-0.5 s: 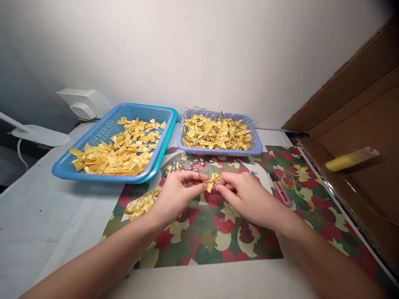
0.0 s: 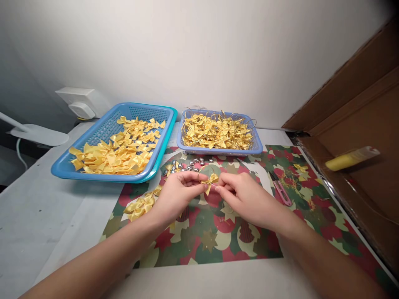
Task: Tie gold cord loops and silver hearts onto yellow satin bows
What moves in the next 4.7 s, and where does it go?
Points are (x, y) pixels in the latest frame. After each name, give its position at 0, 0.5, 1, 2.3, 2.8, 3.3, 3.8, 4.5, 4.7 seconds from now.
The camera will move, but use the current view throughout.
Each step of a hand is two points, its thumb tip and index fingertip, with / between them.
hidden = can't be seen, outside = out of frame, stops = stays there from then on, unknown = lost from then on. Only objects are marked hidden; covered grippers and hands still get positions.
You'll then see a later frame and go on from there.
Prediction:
yellow satin bow with gold cord loop: (211, 183) (210, 182) (210, 182) (209, 179) (208, 178) stops
left hand: (212, 187)/(209, 181) (210, 180)/(209, 176) (207, 180)/(205, 172) (205, 178)/(201, 169) (202, 178)/(198, 170) (199, 180)/(196, 170) (199, 178)/(194, 171) (202, 180)/(194, 172) (205, 178)/(201, 174)
right hand: (217, 187)/(230, 198) (218, 188)/(225, 200) (218, 188)/(227, 199) (216, 186)/(221, 196) (216, 185)/(222, 195) (214, 184)/(222, 195) (213, 183)/(220, 194) (209, 183)/(214, 192) (210, 182)/(215, 191)

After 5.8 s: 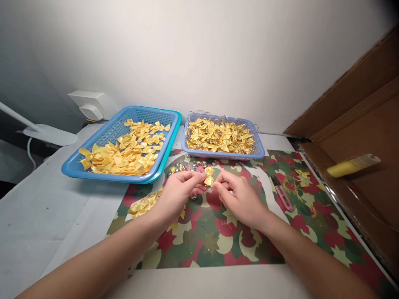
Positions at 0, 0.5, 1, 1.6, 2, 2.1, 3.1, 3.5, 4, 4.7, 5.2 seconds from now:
left hand: (209, 174)/(209, 181) (209, 175)/(208, 182) (211, 177)/(208, 184) (210, 177)/(209, 183) (209, 175)/(207, 181) (208, 175)/(206, 180) (213, 180)/(210, 186) (208, 178)/(206, 181) (207, 183)/(206, 187) (213, 178)/(210, 185) (218, 184)/(213, 180)
right hand: (215, 184)/(220, 194) (215, 184)/(219, 194) (213, 185)/(219, 194) (214, 183)/(216, 194) (213, 184)/(213, 192) (214, 183)/(213, 192) (213, 183)/(212, 191) (218, 181)/(214, 180) (215, 179)/(211, 183) (225, 177)/(220, 178) (227, 173)/(224, 175)

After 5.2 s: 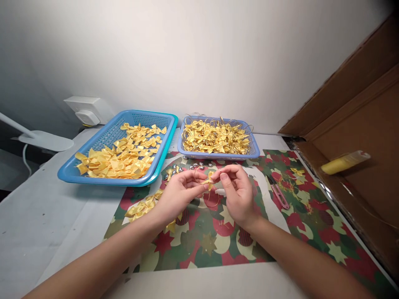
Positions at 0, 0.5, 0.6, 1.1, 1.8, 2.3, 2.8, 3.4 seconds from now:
yellow satin bow with gold cord loop: (209, 180) (210, 179) (210, 179) (210, 184) (210, 191) (213, 188) (212, 188) (208, 185)
thin yellow thread with needle: (212, 199) (213, 199) (213, 198) (218, 176) (264, 160) (227, 182) (229, 178) (235, 175)
left hand: (213, 184)/(209, 181) (215, 189)/(211, 181) (215, 186)/(210, 182) (211, 187)/(205, 185) (209, 194)/(206, 189) (212, 191)/(205, 189) (211, 191)/(204, 189) (209, 190)/(202, 186)
right hand: (222, 173)/(218, 175) (222, 174)/(219, 176) (223, 175)/(219, 176) (230, 167)/(229, 167) (346, 122)/(351, 126) (233, 161)/(231, 166) (234, 161)/(233, 165) (243, 164)/(243, 170)

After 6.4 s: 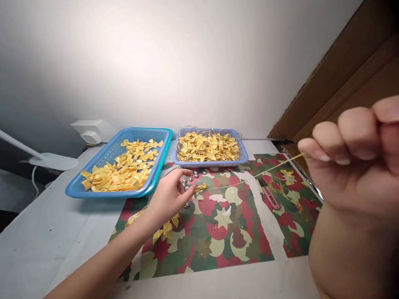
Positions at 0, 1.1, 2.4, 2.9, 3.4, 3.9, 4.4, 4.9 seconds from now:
yellow satin bow with gold cord loop: (200, 189) (220, 192) hidden hidden hidden (207, 207) (212, 209) (221, 198)
thin yellow thread with needle: (262, 174) (307, 160) (223, 178) (219, 183) (213, 189) (222, 189) (228, 181) (228, 179)
left hand: (194, 185)/(192, 179) (217, 184)/(218, 182) (193, 154)/(206, 154) (227, 191)/(225, 214) (218, 182)/(219, 201) (216, 186)/(224, 205) (205, 215)/(217, 204) (220, 212)/(220, 216)

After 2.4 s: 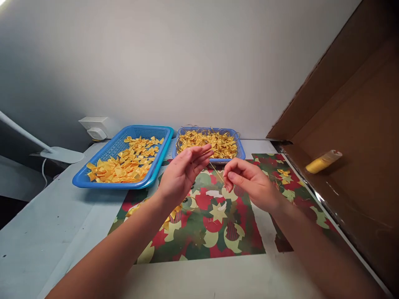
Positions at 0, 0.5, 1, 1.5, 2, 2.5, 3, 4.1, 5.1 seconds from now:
yellow satin bow with gold cord loop: hidden hidden hidden (202, 200) (208, 203) (217, 193) (223, 190) (223, 201) (226, 196)
thin yellow thread with needle: (217, 172) (214, 178) (208, 183) (216, 184) (223, 177) (224, 175) (232, 172) (246, 175) (246, 169)
left hand: (190, 150)/(202, 149) (221, 185)/(218, 206) (213, 177)/(213, 194) (211, 180)/(218, 199) (201, 208)/(212, 199) (215, 206)/(215, 210) (217, 208)/(224, 198) (219, 203)/(220, 204) (220, 206)/(222, 203)
right hand: (227, 173)/(225, 180) (213, 168)/(210, 165) (213, 179)/(204, 171) (219, 186)/(218, 189) (235, 162)/(237, 166) (231, 164)/(233, 166) (243, 157)/(243, 154) (257, 164)/(260, 166) (258, 154)/(259, 155)

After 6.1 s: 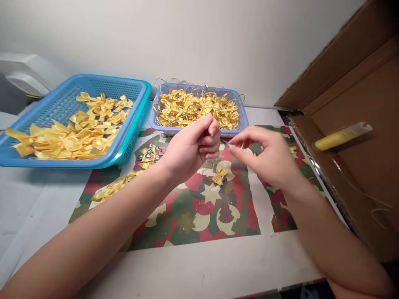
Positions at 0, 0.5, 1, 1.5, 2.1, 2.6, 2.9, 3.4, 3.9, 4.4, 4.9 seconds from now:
thin yellow thread with needle: (225, 144) (205, 157) (193, 151) (197, 158) hidden hidden hidden (212, 172) (213, 173) (214, 173) hidden
left hand: (215, 105)/(207, 135) (189, 92)/(194, 127) (169, 84)/(170, 108) (189, 119)/(181, 133) (210, 175)/(207, 169) (212, 175)/(210, 178) (211, 174)/(209, 179) (208, 168)/(204, 173) (205, 171)/(201, 177) (204, 171)/(201, 177) (223, 180)/(213, 180)
right hand: (228, 148)/(227, 147) (206, 170)/(207, 174) (213, 179)/(213, 181) (215, 182)/(214, 179) (220, 181)/(217, 177) (222, 179)/(217, 176) (217, 178)/(216, 180) (221, 175)/(218, 180) (222, 173)/(218, 177) (225, 173)/(223, 178) (225, 173)/(225, 177)

